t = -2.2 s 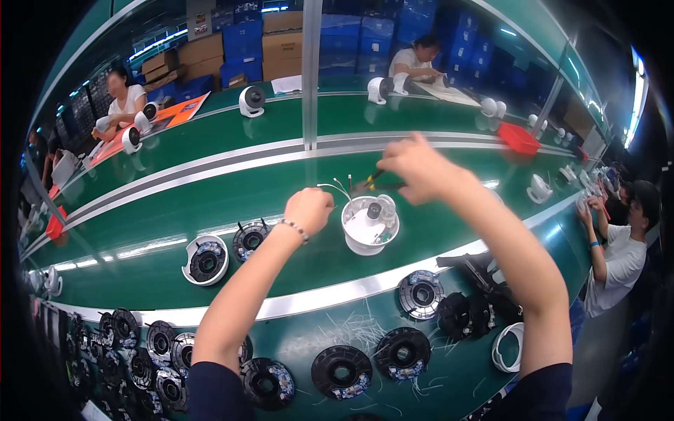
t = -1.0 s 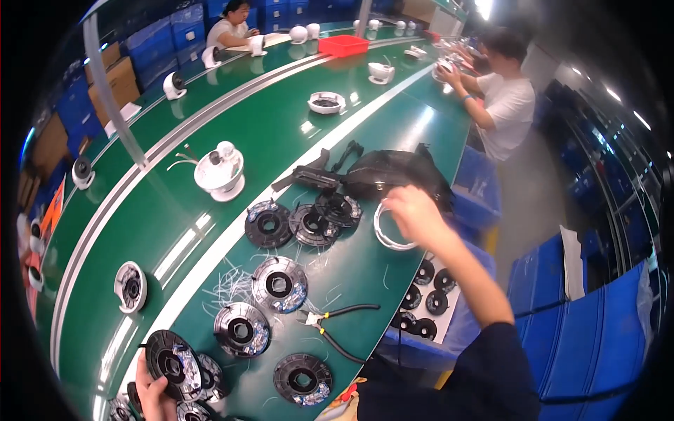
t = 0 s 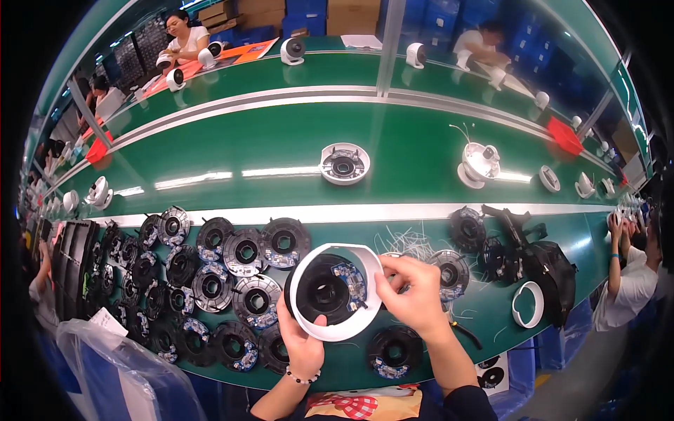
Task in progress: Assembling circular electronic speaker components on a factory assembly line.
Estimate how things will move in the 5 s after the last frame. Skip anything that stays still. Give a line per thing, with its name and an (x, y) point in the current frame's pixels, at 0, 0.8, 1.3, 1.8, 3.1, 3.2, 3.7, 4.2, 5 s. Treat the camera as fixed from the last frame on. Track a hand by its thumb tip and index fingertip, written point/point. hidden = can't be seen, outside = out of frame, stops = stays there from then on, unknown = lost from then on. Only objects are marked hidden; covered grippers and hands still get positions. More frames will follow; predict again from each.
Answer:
black disc with circuit board: (326, 292) (326, 295) (327, 317) (337, 323) (341, 322) (342, 322) (329, 313) (359, 294) (365, 146)
white plastic ring: (336, 292) (354, 296) (333, 315) (342, 319) (339, 324) (341, 324) (329, 314) (360, 297) (366, 147)
left hand: (326, 316)/(292, 284) (335, 316)/(294, 283) (273, 308)/(320, 281) (292, 303)/(336, 283) (312, 320)/(339, 272) (313, 325)/(339, 271) (287, 293)/(328, 265) (332, 263)/(341, 277) (307, 138)/(295, 149)
right hand: (380, 276)/(377, 258) (339, 334)/(385, 247) (323, 352)/(363, 264) (333, 355)/(369, 265) (327, 354)/(363, 271) (326, 353)/(368, 273) (352, 351)/(398, 268) (398, 305)/(416, 260) (487, 323)/(491, 309)

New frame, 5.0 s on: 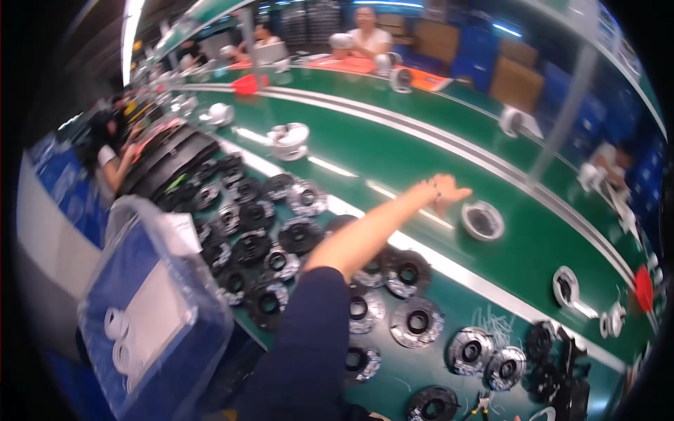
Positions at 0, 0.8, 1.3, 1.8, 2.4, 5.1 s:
stack of white plastic rings: (126, 363) (140, 389) hidden hidden (505, 406) (533, 391)
stack of white plastic rings: (121, 349) (121, 349) hidden hidden hidden (276, 267)
left hand: (469, 194)/(452, 196) (151, 383)/(138, 389) (287, 279)/(293, 267) (410, 314)/(430, 300) (498, 406)/(512, 385) (234, 281)/(232, 257)
right hand: outside/(517, 416) (509, 357)/(515, 347) (420, 385)/(429, 374) (437, 408)/(450, 397) outside outside

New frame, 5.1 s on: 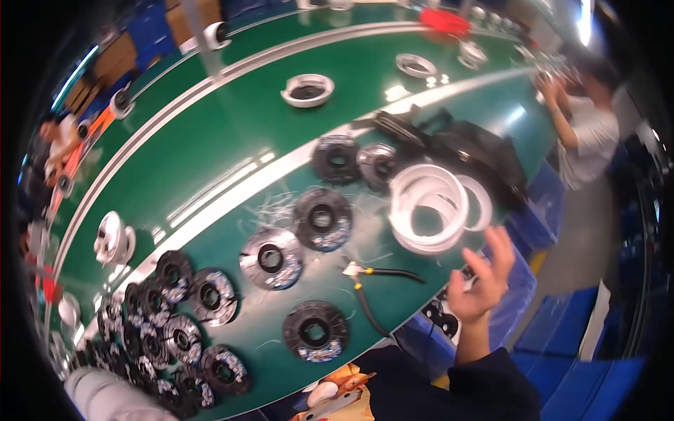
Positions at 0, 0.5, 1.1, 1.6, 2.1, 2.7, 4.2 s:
stack of white plastic rings: (105, 398) (371, 283) (465, 241) (453, 246) hidden hidden (457, 254)
left hand: outside/(116, 415) (354, 250)/(345, 265) (451, 221)/(450, 230) (415, 273)/(402, 255) unknown
right hand: (460, 270)/(469, 250) (446, 257)/(437, 235) (503, 268)/(495, 241) (491, 273)/(497, 253) (352, 363)/(337, 317) outside/(206, 419) outside

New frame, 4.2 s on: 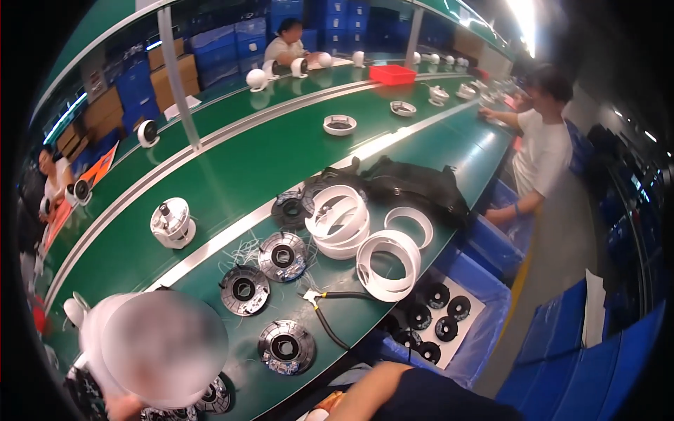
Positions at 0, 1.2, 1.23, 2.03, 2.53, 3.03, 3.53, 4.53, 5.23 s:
black and yellow cutting pliers: (321, 303) (321, 303) (321, 303) (321, 303) (321, 303) (321, 303) (321, 303) (440, 340) (352, 142)
stack of white plastic rings: (147, 347) (332, 289) (329, 290) (346, 277) (332, 280) (295, 322) stops
white plastic ring: hidden hidden hidden hidden hidden (196, 252) (206, 261) (192, 279) (192, 279)
left hand: (157, 378)/(156, 301) (298, 245)/(326, 265) (298, 246)/(326, 266) (319, 264)/(322, 261) (279, 292)/(277, 263) (184, 259)/(184, 250) (192, 268)/(185, 256) (305, 348)/(321, 309) (273, 161)/(269, 158)
right hand: outside (339, 334)/(357, 314) (341, 331)/(363, 314) (348, 309)/(348, 283) (333, 315)/(328, 312) (327, 370)/(338, 329) (325, 372)/(337, 337) (383, 395)/(416, 312) (341, 171)/(337, 137)

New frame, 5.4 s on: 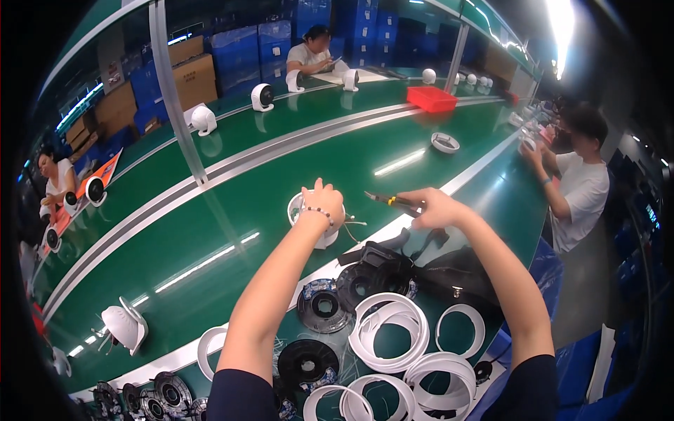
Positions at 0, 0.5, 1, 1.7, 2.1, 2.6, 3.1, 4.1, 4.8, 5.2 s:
black and yellow cutting pliers: (394, 201) (371, 206) (420, 174) (188, 275) (197, 262) (209, 270) (199, 295) (193, 273) (318, 350) outside
white plastic ring: (216, 353) (216, 353) (216, 353) (216, 353) (216, 353) (216, 353) (216, 353) (216, 353) (216, 353) (231, 354)
white round housing with wires: (124, 326) (124, 326) (124, 326) (124, 326) (157, 305) (182, 298) (176, 298) (206, 288) (227, 276) (227, 276)
left hand: (339, 213)/(330, 197) (352, 190)/(347, 193) (318, 225)/(318, 224) (131, 314)/(126, 295) (165, 300)/(170, 296) (196, 290)/(189, 267) (179, 304)/(186, 316) (180, 290)/(179, 291) (261, 340)/(263, 334) (215, 339)/(214, 325)
right hand: (415, 224)/(401, 192) (397, 222)/(380, 200) (440, 194)/(422, 165) (211, 286)/(166, 267) (214, 279)/(169, 254) (228, 288)/(183, 261) (231, 307)/(185, 283) (195, 261)/(189, 262) (365, 373)/(299, 338) outside

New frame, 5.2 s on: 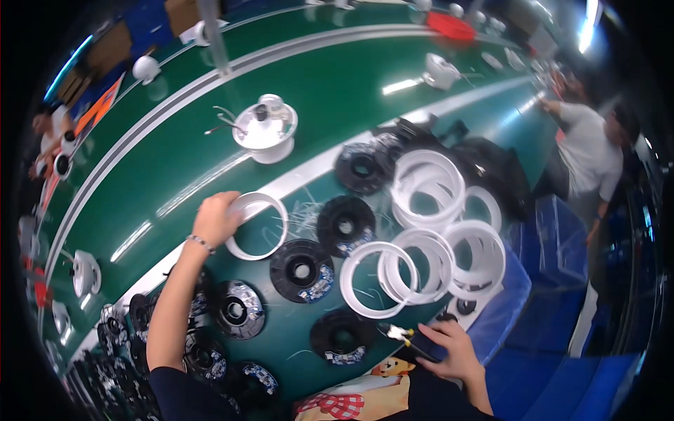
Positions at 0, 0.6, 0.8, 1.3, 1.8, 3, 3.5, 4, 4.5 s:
black and yellow cutting pliers: (409, 338) (391, 326) stops
white plastic ring: (255, 225) (179, 303) (224, 327) (231, 325) (294, 341) (323, 364) (298, 370) (276, 374) (269, 376)
black disc with circuit board: (341, 337) (341, 337) (341, 337) (327, 343) (267, 352) (287, 353) (276, 377) (277, 370) (271, 368)
left hand: (237, 214)/(236, 200) (168, 331)/(154, 296) (218, 363)/(194, 332) (249, 362)/(223, 340) (313, 371)/(289, 361) (296, 379)/(268, 344) (253, 406)/(267, 332) (240, 376)/(268, 323) (218, 384)/(265, 320)
right hand: (423, 359)/(421, 328) (407, 357)/(413, 330) (357, 375)/(349, 355) (350, 372)/(341, 364) (343, 404)/(350, 297) (358, 414)/(328, 301) unknown

